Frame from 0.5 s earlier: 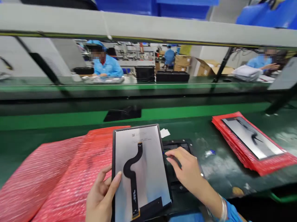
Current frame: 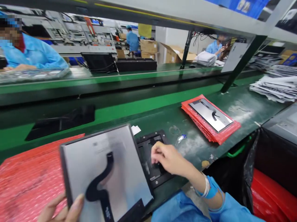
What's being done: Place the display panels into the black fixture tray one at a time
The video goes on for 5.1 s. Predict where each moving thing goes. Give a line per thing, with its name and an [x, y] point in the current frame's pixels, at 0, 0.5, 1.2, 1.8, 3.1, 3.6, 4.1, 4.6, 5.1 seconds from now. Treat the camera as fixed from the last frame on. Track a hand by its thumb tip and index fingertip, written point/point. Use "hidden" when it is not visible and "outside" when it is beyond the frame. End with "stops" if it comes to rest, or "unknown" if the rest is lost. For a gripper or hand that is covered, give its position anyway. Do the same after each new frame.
display panel with ribbon cable: [100, 193] [109, 184] [154, 135] [148, 165] [143, 168] [143, 167] [139, 166] [139, 165] [137, 163]
right hand: [155, 153]/[154, 157] [175, 139]/[173, 133] [172, 131]/[173, 128] [156, 147]/[160, 144] [154, 147]/[158, 143] [162, 144]/[174, 150] [159, 137]/[167, 134] [158, 135]/[168, 133] [159, 129]/[164, 137]

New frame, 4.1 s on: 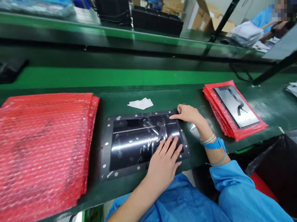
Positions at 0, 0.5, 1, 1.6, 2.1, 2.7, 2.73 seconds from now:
display panel with ribbon cable: [145, 139] [145, 138] [148, 139] [142, 132] [136, 120] [152, 100] [152, 100]
left hand: [181, 161]/[183, 147] [167, 137]/[167, 125] [153, 121]/[151, 115] [102, 113]/[99, 118] [88, 113]/[87, 126] [133, 122]/[134, 120] [133, 122]/[134, 121]
right hand: [170, 116]/[179, 115] [170, 114]/[180, 114] [179, 107]/[179, 117] [178, 109]/[178, 115] [177, 116]/[180, 123] [185, 102]/[185, 108] [185, 102]/[184, 108]

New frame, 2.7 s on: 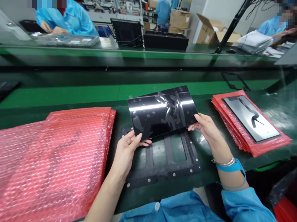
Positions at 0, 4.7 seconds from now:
display panel with ribbon cable: [162, 113] [81, 107]
right hand: [193, 115]/[193, 119] [194, 165]/[176, 158]

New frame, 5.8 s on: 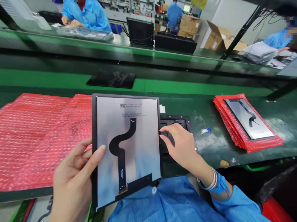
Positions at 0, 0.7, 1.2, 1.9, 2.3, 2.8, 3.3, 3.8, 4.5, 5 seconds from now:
display panel with ribbon cable: [127, 148] [128, 141] [129, 136] [161, 125] [145, 135] [131, 138] [135, 137] [137, 136] [155, 129] [161, 131]
right hand: [164, 133]/[160, 133] [215, 129]/[215, 131] [158, 153]/[143, 151] [197, 120]/[199, 120] [186, 124]/[188, 122] [183, 126]/[185, 125] [181, 127]/[184, 124] [181, 126]/[183, 123] [188, 116]/[193, 118] [182, 120]/[190, 117]

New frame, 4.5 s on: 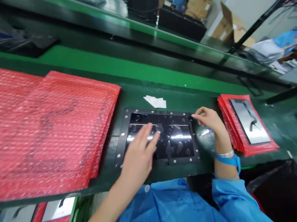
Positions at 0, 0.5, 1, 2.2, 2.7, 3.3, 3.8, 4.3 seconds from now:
display panel with ribbon cable: [160, 136] [156, 137] [154, 136] [162, 113] [157, 103] [163, 99] [160, 76] [115, 64]
left hand: [154, 147]/[160, 134] [191, 165]/[193, 150] [175, 123]/[170, 111] unknown
right hand: [191, 116]/[196, 118] [183, 118]/[192, 116] [186, 113]/[193, 117] [202, 110]/[194, 113] [208, 103]/[196, 110] [191, 102]/[187, 103] [174, 79]/[178, 81] unknown

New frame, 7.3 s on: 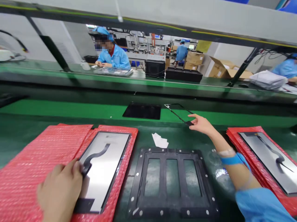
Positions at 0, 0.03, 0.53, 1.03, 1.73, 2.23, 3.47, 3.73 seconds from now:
display panel with ribbon cable: [100, 170] [100, 170] [101, 169] [96, 169] [142, 195] [142, 186] [198, 147] [188, 166]
thin black plastic frame: [180, 114] [179, 117] [172, 181] [173, 184] [194, 184] stops
left hand: [74, 163]/[79, 166] [74, 163]/[79, 166] [76, 166]/[74, 166] [81, 164]/[74, 175] [128, 203]/[114, 192] [132, 191]/[120, 182] [126, 178]/[129, 160] [132, 175]/[137, 161]
right hand: [191, 129]/[188, 119] [191, 133]/[187, 122] [213, 210]/[193, 197] [208, 207]/[190, 195] [180, 177]/[175, 176] [217, 170]/[218, 173] [227, 162]/[227, 148] [209, 164]/[206, 153]

